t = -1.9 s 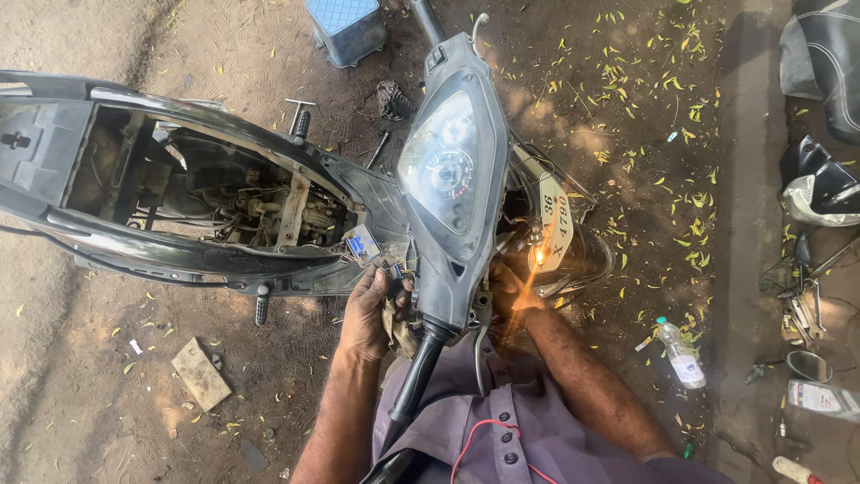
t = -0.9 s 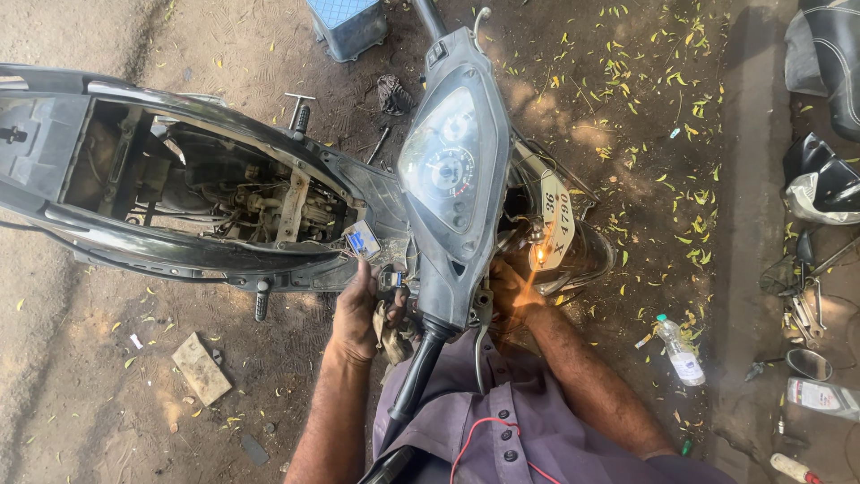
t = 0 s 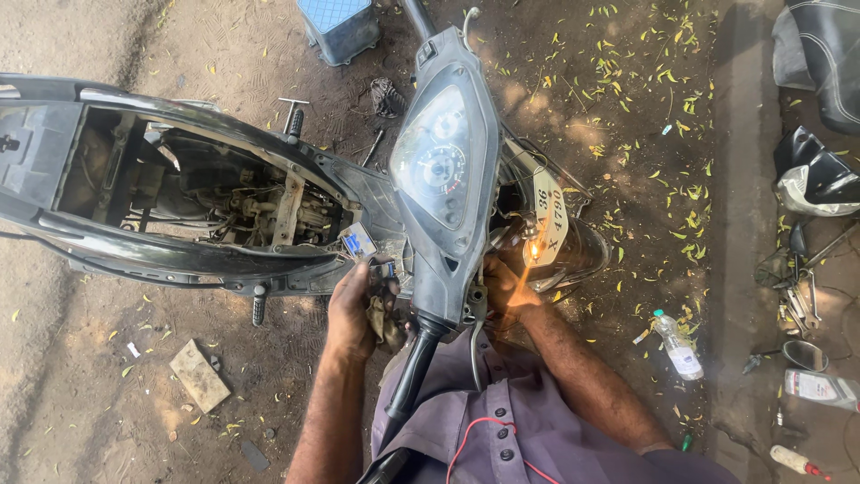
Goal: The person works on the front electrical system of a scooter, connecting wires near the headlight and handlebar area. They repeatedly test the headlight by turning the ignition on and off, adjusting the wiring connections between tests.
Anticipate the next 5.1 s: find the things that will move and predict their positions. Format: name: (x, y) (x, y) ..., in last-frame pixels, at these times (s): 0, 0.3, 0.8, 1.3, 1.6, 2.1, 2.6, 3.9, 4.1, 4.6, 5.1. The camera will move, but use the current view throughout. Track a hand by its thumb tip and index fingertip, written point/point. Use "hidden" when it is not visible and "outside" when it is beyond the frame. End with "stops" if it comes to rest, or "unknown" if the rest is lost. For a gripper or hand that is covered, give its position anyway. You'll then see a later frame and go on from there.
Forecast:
black and blue switch with wiring harness: (386, 273) (380, 275) (378, 271) (390, 287) (382, 276) (384, 291) (384, 288) (384, 276) (389, 284) (385, 280) (379, 272)
left hand: (363, 265)/(385, 260) (371, 273)/(382, 262) (386, 279)/(383, 264) (376, 282)/(389, 275) (371, 274)/(384, 267) (384, 297)/(392, 298) (386, 289)/(397, 290) (381, 279)/(391, 275) (390, 286)/(400, 285) (383, 282)/(393, 280) (377, 273)/(385, 264)

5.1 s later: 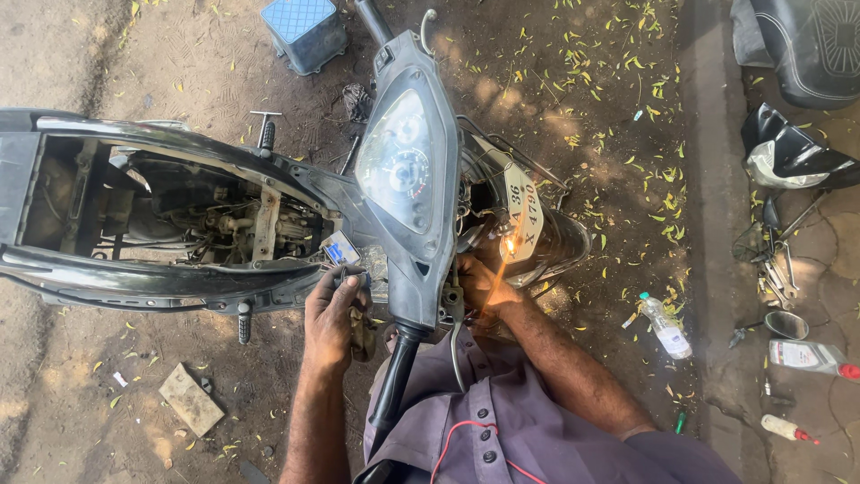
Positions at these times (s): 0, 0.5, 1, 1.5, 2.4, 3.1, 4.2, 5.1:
left hand: (354, 279)/(363, 270) (353, 280)/(362, 269) (349, 279)/(361, 266) (332, 279)/(357, 262) (323, 276)/(355, 262) (345, 279)/(355, 269) (341, 273)/(359, 264) (383, 274)/(397, 274)
right hand: (445, 282)/(432, 281) (446, 282)/(434, 280) (446, 280)/(433, 278) (450, 272)/(437, 262) (440, 275)/(431, 279) (446, 281)/(431, 283) (446, 275)/(430, 266) (417, 263)/(393, 255)

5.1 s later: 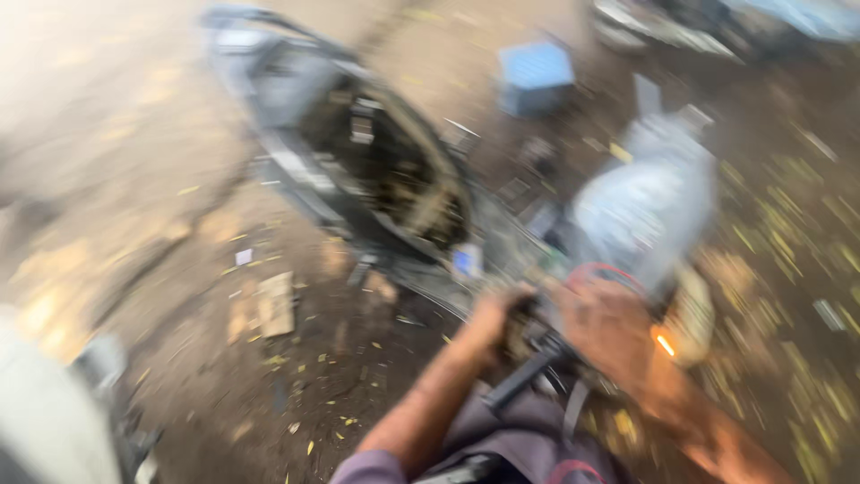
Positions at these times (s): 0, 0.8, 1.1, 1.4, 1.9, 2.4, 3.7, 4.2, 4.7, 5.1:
black and blue switch with wiring harness: hidden (556, 304) (530, 308) (500, 313) (497, 302) (500, 297) hidden hidden (490, 269) (489, 275)
short red jumper wire: (602, 266) (591, 262) (571, 258) (549, 253) (554, 250) (555, 252) (560, 248) stops
left hand: (524, 291)/(534, 298) (554, 297)/(563, 299) (515, 311)/(521, 316) (491, 307)/(500, 299) (484, 292)/(497, 292) (484, 281)/(495, 288) (483, 273)/(503, 270) stops
right hand: (575, 298)/(558, 280) (576, 311)/(580, 296) (555, 316)/(560, 301) (520, 310)/(520, 298) (513, 314)/(523, 299) (510, 305)/(514, 294) (513, 293)/(519, 290) stops

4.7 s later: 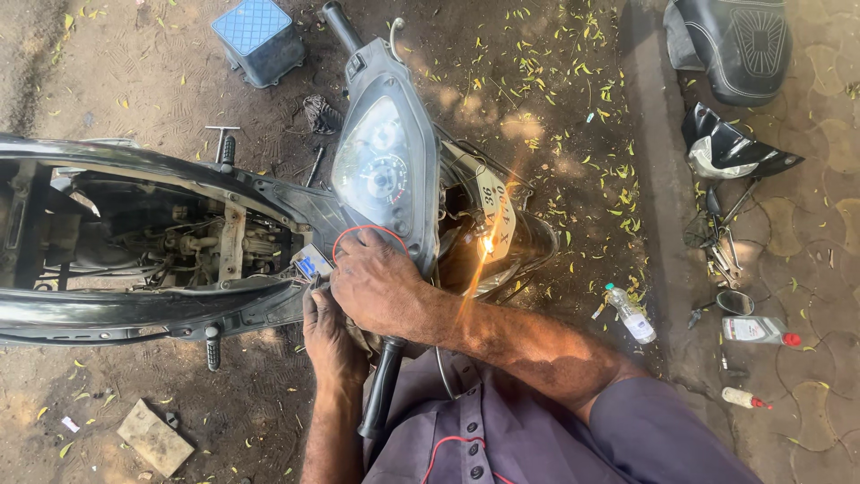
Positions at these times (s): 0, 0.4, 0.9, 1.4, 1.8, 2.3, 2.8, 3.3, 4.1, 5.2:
black and blue switch with wiring harness: (322, 284) (326, 289) (331, 296) (329, 295) (330, 298) (328, 298) (328, 295) (327, 297) (330, 300) (331, 306)
left hand: (317, 292)/(330, 274) (323, 291)/(336, 277) (356, 297)/(340, 277) (357, 297)/(331, 282) (356, 301)/(338, 285) (353, 300)/(336, 281) (353, 299)/(337, 276) (352, 300)/(334, 279) (342, 300)/(342, 288) (341, 309)/(346, 304)

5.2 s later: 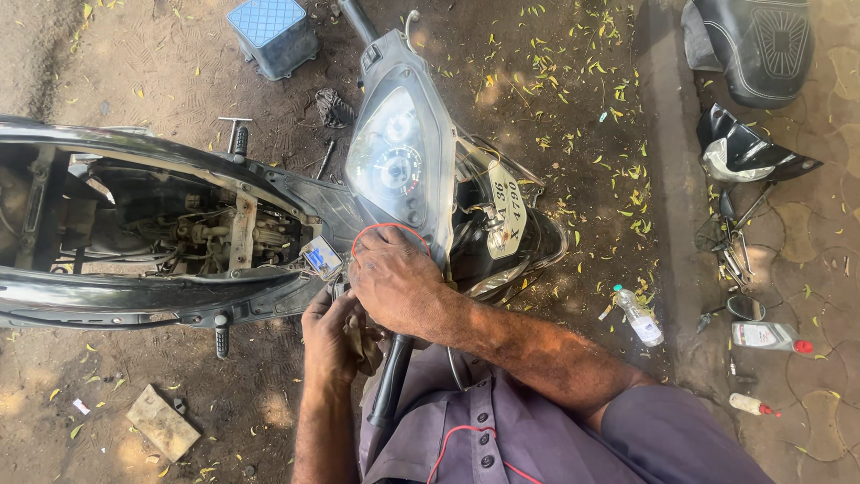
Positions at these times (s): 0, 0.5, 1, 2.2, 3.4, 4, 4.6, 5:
black and blue switch with wiring harness: (340, 290) (345, 290) (340, 279) (342, 288) (350, 288) (362, 279) (361, 264) (360, 265)
short red jumper wire: (387, 225) (388, 223) (388, 223) (387, 226) (387, 221) (386, 196) (370, 181) (369, 185)
left hand: (349, 293)/(355, 289) (351, 296)/(354, 290) (346, 290)/(349, 281) (344, 292)/(353, 285) (333, 282)/(347, 286) (360, 275)/(352, 261) (368, 276)/(356, 257) (369, 276)/(353, 258)
right hand: (364, 290)/(369, 272) (363, 293)/(368, 276) (361, 289)/(365, 273) (363, 294)/(366, 275) (380, 294)/(375, 282) (359, 262)/(361, 258) (352, 261)/(339, 244) (356, 264)/(339, 245)

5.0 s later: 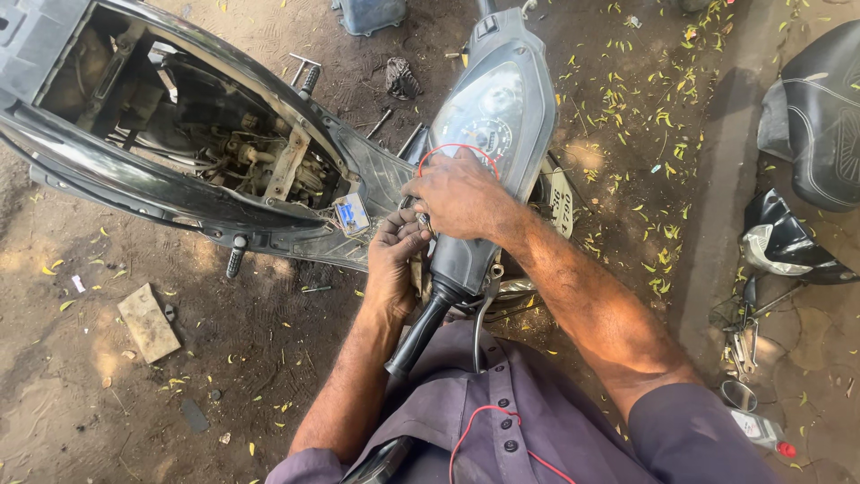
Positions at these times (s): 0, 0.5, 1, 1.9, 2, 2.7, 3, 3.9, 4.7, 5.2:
short red jumper wire: (458, 145) (456, 139) (456, 134) (460, 137) (459, 138) (422, 158) (436, 160) stops
left hand: (427, 232)/(415, 211) (425, 233)/(414, 214) (422, 234)/(417, 233) (431, 236)/(431, 233) (430, 237)/(432, 232) (405, 243)/(412, 237) (395, 251)/(396, 241) (403, 250)/(401, 241) stops
right hand: (421, 216)/(408, 193) (410, 212)/(420, 195) (409, 218)/(417, 195) (413, 224)/(418, 202) (413, 224)/(418, 204) (418, 227)/(412, 214) (408, 227)/(405, 212) (413, 236)/(409, 218) (413, 237)/(408, 221) (414, 230)/(412, 215)

